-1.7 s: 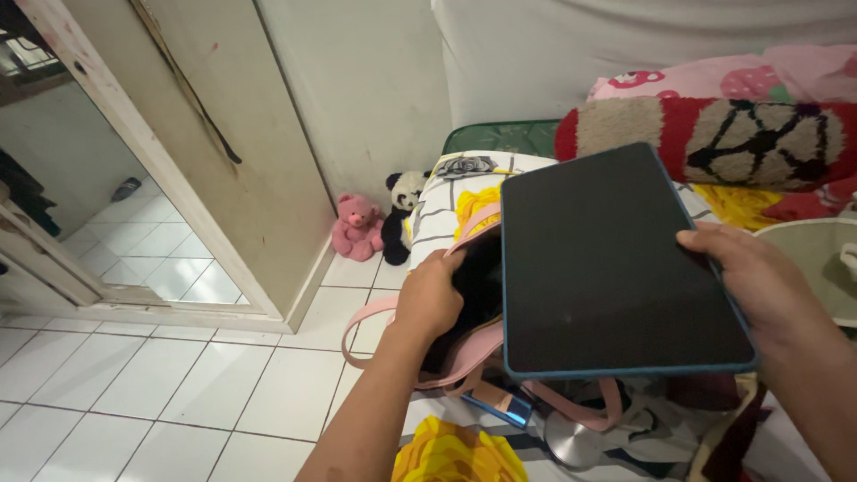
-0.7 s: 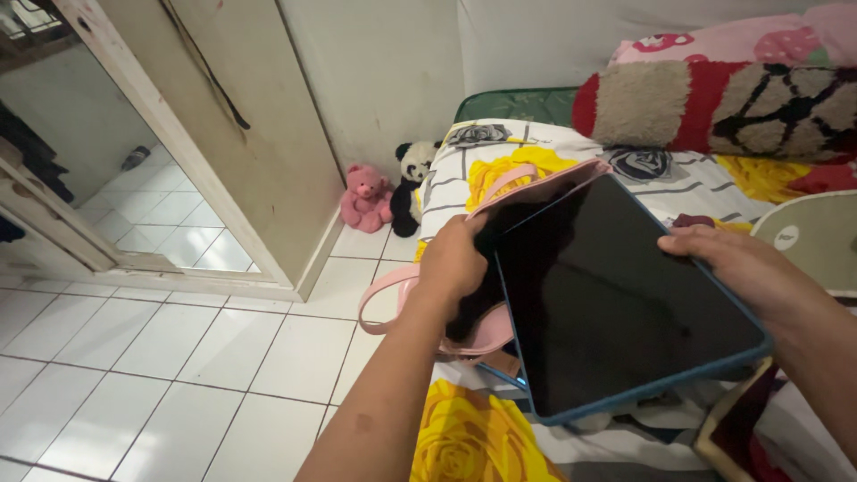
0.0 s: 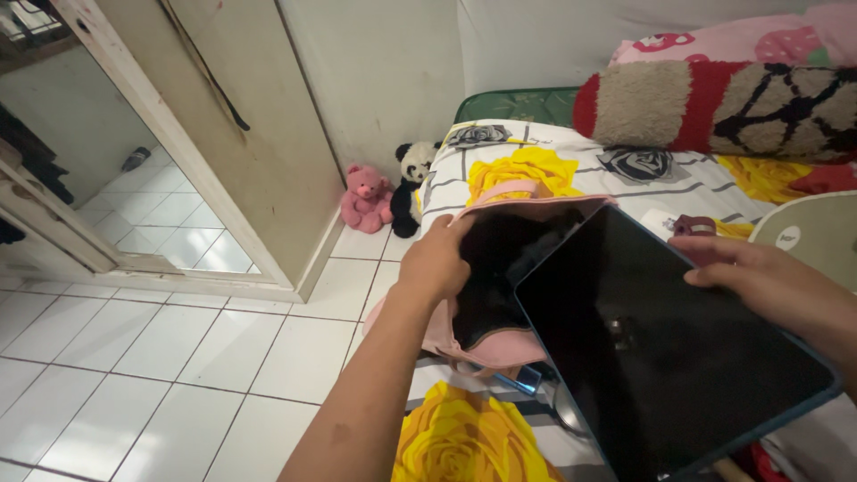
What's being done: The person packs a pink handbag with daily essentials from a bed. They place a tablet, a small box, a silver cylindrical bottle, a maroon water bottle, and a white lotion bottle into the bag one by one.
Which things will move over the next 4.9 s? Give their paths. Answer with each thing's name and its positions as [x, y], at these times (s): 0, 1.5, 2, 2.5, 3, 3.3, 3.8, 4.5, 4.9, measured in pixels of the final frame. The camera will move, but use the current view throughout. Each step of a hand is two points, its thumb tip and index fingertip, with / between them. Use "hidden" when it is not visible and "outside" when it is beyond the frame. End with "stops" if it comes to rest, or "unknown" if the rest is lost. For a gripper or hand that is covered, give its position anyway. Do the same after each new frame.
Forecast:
black tablet in blue case: [656, 341] [542, 280] [552, 281] [552, 282] [552, 270] [556, 256] [647, 200] [696, 224] [674, 272]
pink handbag: [502, 281] [522, 284] [545, 282] [550, 281] [545, 277] [528, 266] [497, 245] [493, 238] [499, 250]
left hand: [456, 262]/[473, 213] [487, 274]/[520, 230] [494, 296]/[542, 237] [510, 287]/[534, 222] [502, 281]/[526, 221] [488, 262]/[506, 218] [514, 275]/[457, 223] [455, 240]/[470, 208] [488, 240]/[484, 234]
right hand: [689, 277]/[677, 251] [578, 247]/[582, 228] [590, 244]/[582, 239] [574, 258]/[578, 240] [564, 263]/[567, 245] [601, 240]/[600, 218] [738, 170]/[745, 144] [790, 186]/[804, 150] [740, 222]/[723, 188]

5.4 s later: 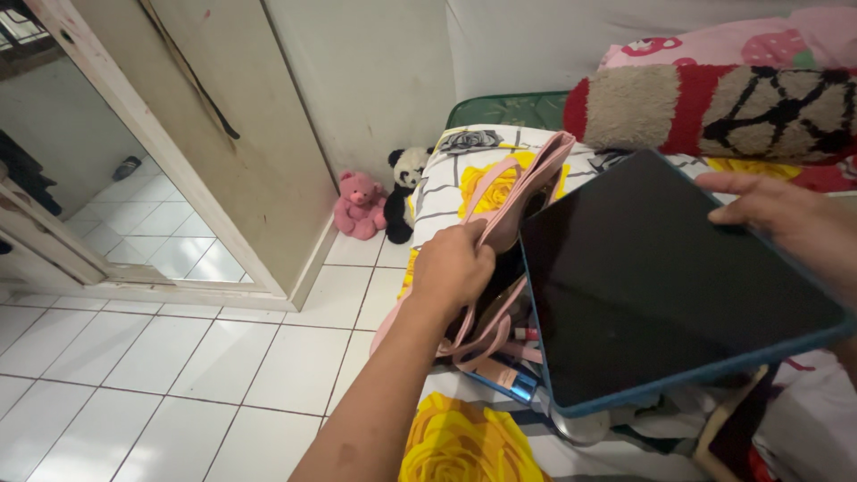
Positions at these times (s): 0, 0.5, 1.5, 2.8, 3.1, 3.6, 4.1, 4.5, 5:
black tablet in blue case: [663, 284] [616, 263] [584, 269] [538, 280] [530, 271] [538, 285] [587, 286] [546, 308] [520, 281]
pink handbag: [489, 261] [503, 270] [496, 274] [527, 296] [508, 296] [514, 296] [526, 303] [533, 303] [520, 288]
left hand: [484, 249]/[484, 237] [513, 255]/[516, 248] [519, 265]/[513, 255] [484, 278]/[505, 226] [440, 279]/[438, 239] [470, 271]/[476, 255] [496, 291]/[498, 245] [499, 282]/[508, 270] [465, 245]/[478, 230]
right hand: [715, 218]/[698, 185] [674, 209]/[667, 185] [650, 216]/[644, 201] [554, 297]/[543, 260] [547, 287]/[545, 263] [506, 301]/[493, 279] [513, 318]/[502, 304] [525, 329]/[512, 307] [573, 277]/[566, 260]

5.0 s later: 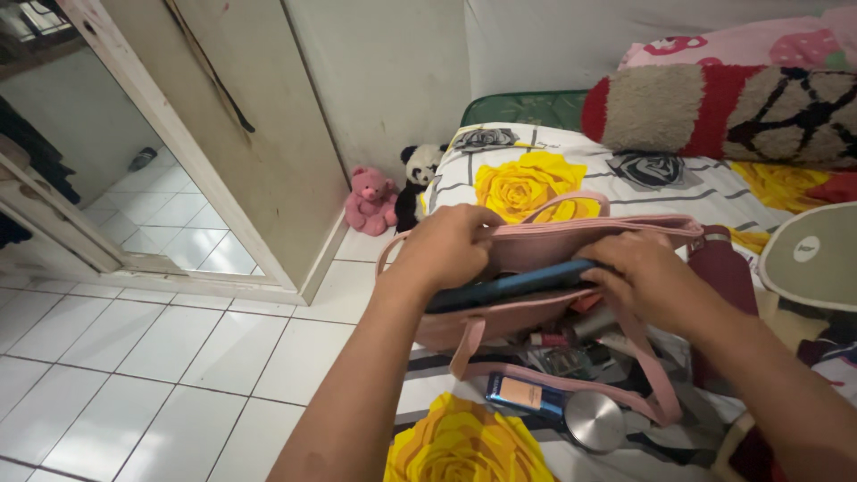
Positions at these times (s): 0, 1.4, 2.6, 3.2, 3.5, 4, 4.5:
black tablet in blue case: [536, 281] [509, 252] [515, 277] [513, 280] [519, 257] [512, 266] [512, 266]
pink handbag: [536, 288] [507, 284] [508, 284] [501, 282] [496, 267] [491, 277] [477, 281]
left hand: [481, 242]/[494, 227] [496, 247]/[485, 246] [503, 251]/[493, 245] [486, 242]/[474, 241] [477, 225]/[464, 229] [500, 241]/[511, 201] [477, 257]/[503, 213]
right hand: [591, 279]/[583, 261] [549, 269]/[548, 242] [587, 271]/[577, 254] [574, 294]/[562, 277] [583, 261]/[574, 249] [552, 297]/[537, 279] [557, 321]/[544, 306]

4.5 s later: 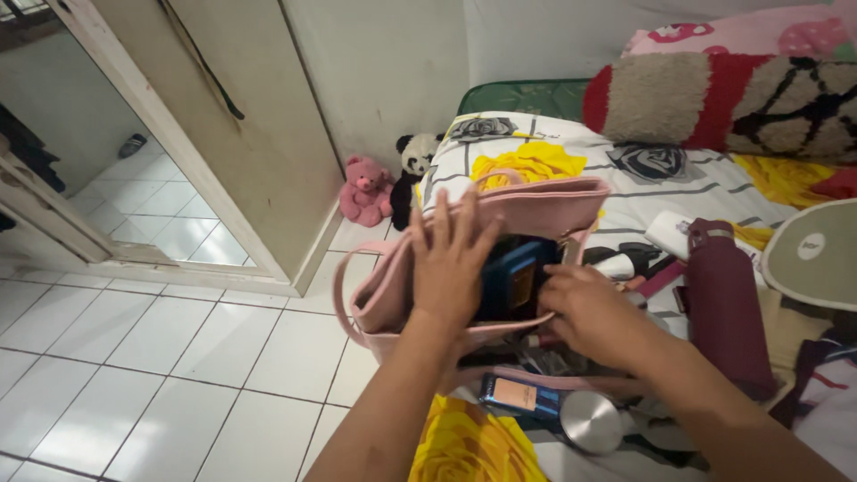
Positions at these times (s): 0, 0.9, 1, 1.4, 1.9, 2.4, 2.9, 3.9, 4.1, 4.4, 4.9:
pink handbag: [475, 281] [472, 283] [469, 280] [467, 276] [469, 272] [482, 282] [506, 298] [492, 295] [494, 300] [499, 289] [478, 290]
left hand: [476, 256]/[503, 210] [476, 260]/[471, 252] [466, 272]/[470, 242] [463, 249]/[456, 209] [453, 248]/[435, 209] [491, 241]/[452, 237] [503, 257]/[500, 260] [442, 229]/[430, 237] [430, 229]/[421, 236] [442, 225]/[437, 230] [406, 221]/[400, 215]
right hand: [559, 323]/[545, 307] [531, 345]/[521, 336] [536, 338]/[518, 323] [548, 313]/[527, 280] [550, 306]/[539, 290] [561, 296]/[545, 243] [548, 304]/[540, 239] [579, 327]/[573, 302] [591, 330]/[581, 310] [593, 307]/[573, 290] [561, 300]/[573, 298]

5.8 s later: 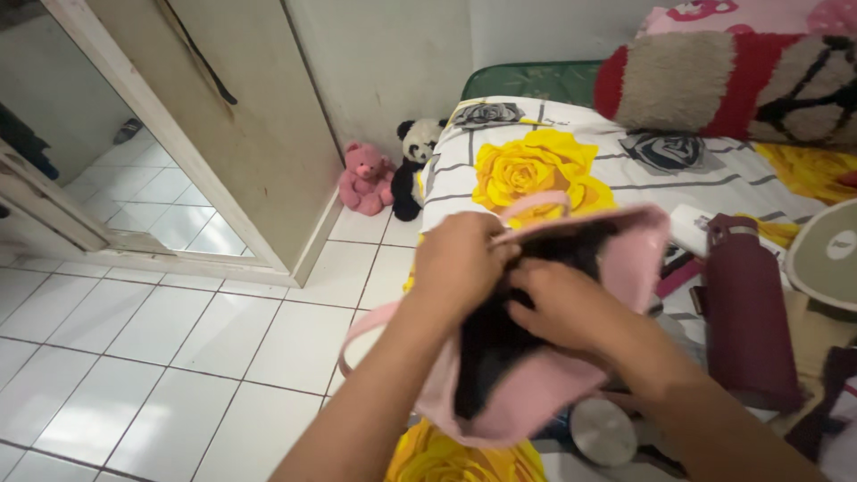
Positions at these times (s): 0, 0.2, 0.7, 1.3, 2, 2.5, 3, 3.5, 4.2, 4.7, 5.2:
pink handbag: [536, 328] [552, 345] [514, 325] [495, 304] [497, 308] [503, 310] stops
silver cylindrical bottle: hidden hidden hidden hidden [628, 312] [630, 320] [633, 327] [651, 310] [676, 253] [672, 221] [653, 198]
left hand: [513, 252]/[501, 242] [525, 254]/[517, 255] [460, 219]/[455, 216] [443, 211]/[439, 207] [448, 217]/[437, 213] [452, 219]/[444, 213] [458, 221]/[450, 217] [459, 226]/[450, 223] [457, 221]/[446, 218] stops
right hand: [517, 309]/[511, 289] [514, 301]/[513, 281] [495, 335]/[493, 276] [608, 210]/[594, 199] [646, 337]/[643, 291] [646, 343]/[640, 306] [650, 350]/[651, 319] [686, 334]/[676, 299] [704, 287]/[722, 243] [695, 261]/[722, 218] [672, 244]/[706, 195]

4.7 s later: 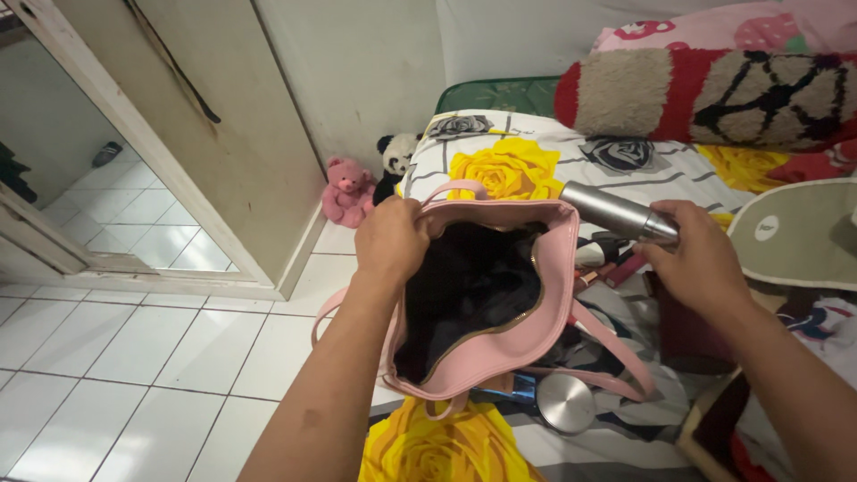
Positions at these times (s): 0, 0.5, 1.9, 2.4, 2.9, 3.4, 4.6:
pink handbag: [479, 297] [479, 300] [481, 307] [482, 309] [492, 308] [495, 310] [486, 301]
silver cylindrical bottle: [619, 214] [599, 193] [535, 241] [511, 255] hidden hidden [501, 268]
left hand: [426, 221]/[416, 217] [428, 223]/[419, 217] [436, 226]/[427, 222] [446, 222]/[437, 217] [452, 216]/[443, 214] [461, 217]/[452, 220] [443, 209]/[437, 206]
right hand: [640, 248]/[660, 210] [616, 232]/[641, 189] [569, 267]/[563, 219] [540, 280]/[531, 232] [511, 281]/[516, 260] [515, 272]/[523, 271] [492, 279]/[496, 251]

